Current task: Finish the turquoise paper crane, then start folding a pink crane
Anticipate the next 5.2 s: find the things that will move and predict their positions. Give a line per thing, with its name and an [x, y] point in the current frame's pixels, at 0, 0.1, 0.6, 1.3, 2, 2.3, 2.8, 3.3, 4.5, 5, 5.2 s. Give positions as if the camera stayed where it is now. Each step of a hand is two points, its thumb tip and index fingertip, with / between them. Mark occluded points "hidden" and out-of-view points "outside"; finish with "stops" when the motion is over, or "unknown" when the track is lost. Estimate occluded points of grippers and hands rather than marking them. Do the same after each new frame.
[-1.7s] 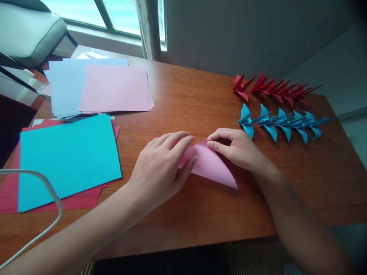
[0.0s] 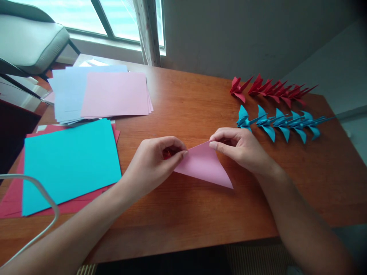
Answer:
pink origami paper sheet: [201, 163] [201, 164] [198, 167] stops
left hand: [185, 153]/[186, 157] [183, 153]/[185, 157] [180, 156]/[181, 158] [182, 157]/[180, 158] [182, 156]/[185, 155] [180, 157]/[187, 158] [183, 160]/[194, 163] [189, 160]/[195, 163] [188, 162]/[194, 163] [191, 161]/[195, 165] [191, 160]/[194, 164]
right hand: [209, 144]/[209, 147] [208, 145]/[208, 147] [206, 149]/[203, 152] [204, 153]/[204, 154] [205, 151]/[206, 150] [203, 152]/[198, 154] [201, 151]/[198, 154] [201, 154]/[198, 154] stops

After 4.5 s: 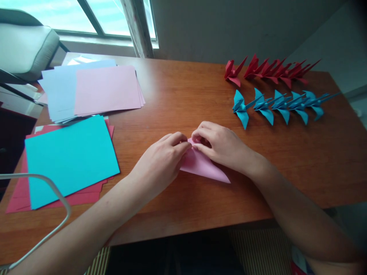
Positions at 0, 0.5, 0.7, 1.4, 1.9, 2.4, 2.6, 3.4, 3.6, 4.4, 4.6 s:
left hand: [182, 152]/[189, 153] [185, 151]/[190, 154] [185, 150]/[190, 154] [184, 153]/[190, 154] [185, 154]/[191, 154] [182, 157]/[191, 153] [182, 156]/[191, 151] [183, 159]/[191, 153] [183, 160]/[191, 154] [187, 162]/[191, 150] [186, 163]/[191, 150]
right hand: [196, 143]/[195, 144] [196, 143]/[195, 144] [195, 143]/[194, 143] [193, 149]/[195, 144] [186, 155]/[195, 145] [189, 153]/[194, 145] [193, 143]/[193, 143] [187, 158]/[193, 144] [186, 160]/[193, 144] [184, 166]/[193, 145] [185, 167]/[194, 145]

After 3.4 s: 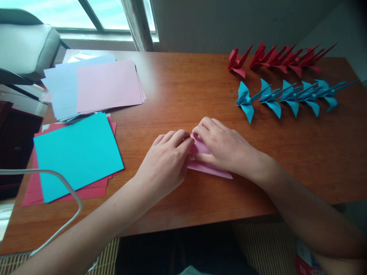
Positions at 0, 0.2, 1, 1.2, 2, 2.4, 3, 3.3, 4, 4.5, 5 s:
left hand: [186, 154]/[193, 149] [186, 155]/[193, 149] [189, 158]/[193, 146] [189, 159]/[194, 145] [176, 163]/[192, 147] [154, 158]/[180, 142] [196, 207]/[197, 172] [198, 216]/[197, 172] [195, 214]/[196, 171] [184, 192]/[177, 155] [169, 165]/[158, 135]
right hand: [190, 154]/[196, 140] [188, 156]/[195, 140] [187, 162]/[196, 140] [188, 163]/[196, 140] [215, 172]/[197, 142] [222, 176]/[204, 143] [222, 177]/[205, 141] [227, 178]/[211, 144] [194, 144]/[197, 137] [202, 139]/[202, 140] [202, 140]/[202, 140]

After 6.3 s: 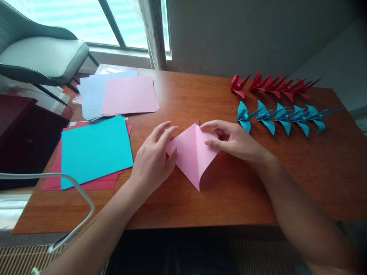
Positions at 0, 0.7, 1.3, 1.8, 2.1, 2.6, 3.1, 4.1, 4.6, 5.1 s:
pink origami paper sheet: [196, 152] [186, 146] [182, 145] [183, 147] [185, 148] [189, 147] [186, 152] [198, 161] [201, 164] [197, 161]
left hand: [175, 148]/[179, 130] [179, 155]/[186, 138] [178, 151]/[181, 135] [181, 152]/[184, 137] [181, 150]/[186, 137] [182, 150]/[184, 148] [201, 175]/[200, 148] [215, 197]/[212, 165] [216, 201]/[215, 170] [213, 191]/[209, 162]
right hand: [205, 143]/[200, 132] [200, 177]/[186, 152] [208, 149]/[189, 143] [196, 158]/[183, 151] [198, 158]/[189, 156] [198, 144]/[194, 131] [198, 146]/[190, 136] [207, 140]/[197, 135] [210, 145]/[205, 148] [205, 148]/[202, 150]

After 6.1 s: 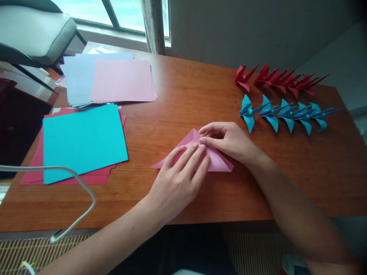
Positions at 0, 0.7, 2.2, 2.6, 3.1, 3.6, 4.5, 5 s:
pink origami paper sheet: [194, 155] [198, 157] [202, 155] [205, 153] stops
left hand: [199, 170]/[208, 158] [199, 170]/[208, 158] [190, 159]/[188, 139] [184, 151]/[182, 153] stops
right hand: [199, 141]/[197, 136] [200, 141]/[198, 143] [204, 137]/[202, 137] [208, 134]/[209, 134] [209, 134]/[211, 133] stops

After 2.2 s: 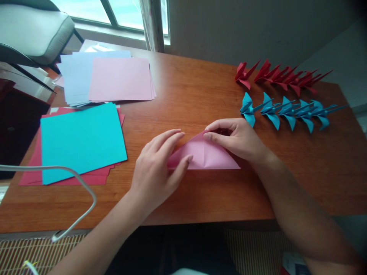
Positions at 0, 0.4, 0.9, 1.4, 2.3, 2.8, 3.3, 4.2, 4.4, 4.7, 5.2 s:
left hand: [190, 158]/[188, 138] [184, 150]/[182, 153] [186, 150]/[182, 150] [187, 153]/[182, 151] [185, 152]/[182, 151] [186, 152]/[182, 150] [185, 152]/[182, 150] [185, 151]/[182, 150] [185, 152]/[182, 150] [183, 152]/[181, 152] [177, 151]/[177, 154]
right hand: [204, 136]/[202, 136] [208, 133]/[209, 133] [209, 132]/[211, 132] [209, 133]/[211, 131] [210, 133]/[213, 131] [210, 133]/[212, 132] [210, 133]/[212, 132] [210, 132]/[211, 131] [210, 132]/[211, 131] [209, 134]/[210, 132] [204, 141]/[205, 143]

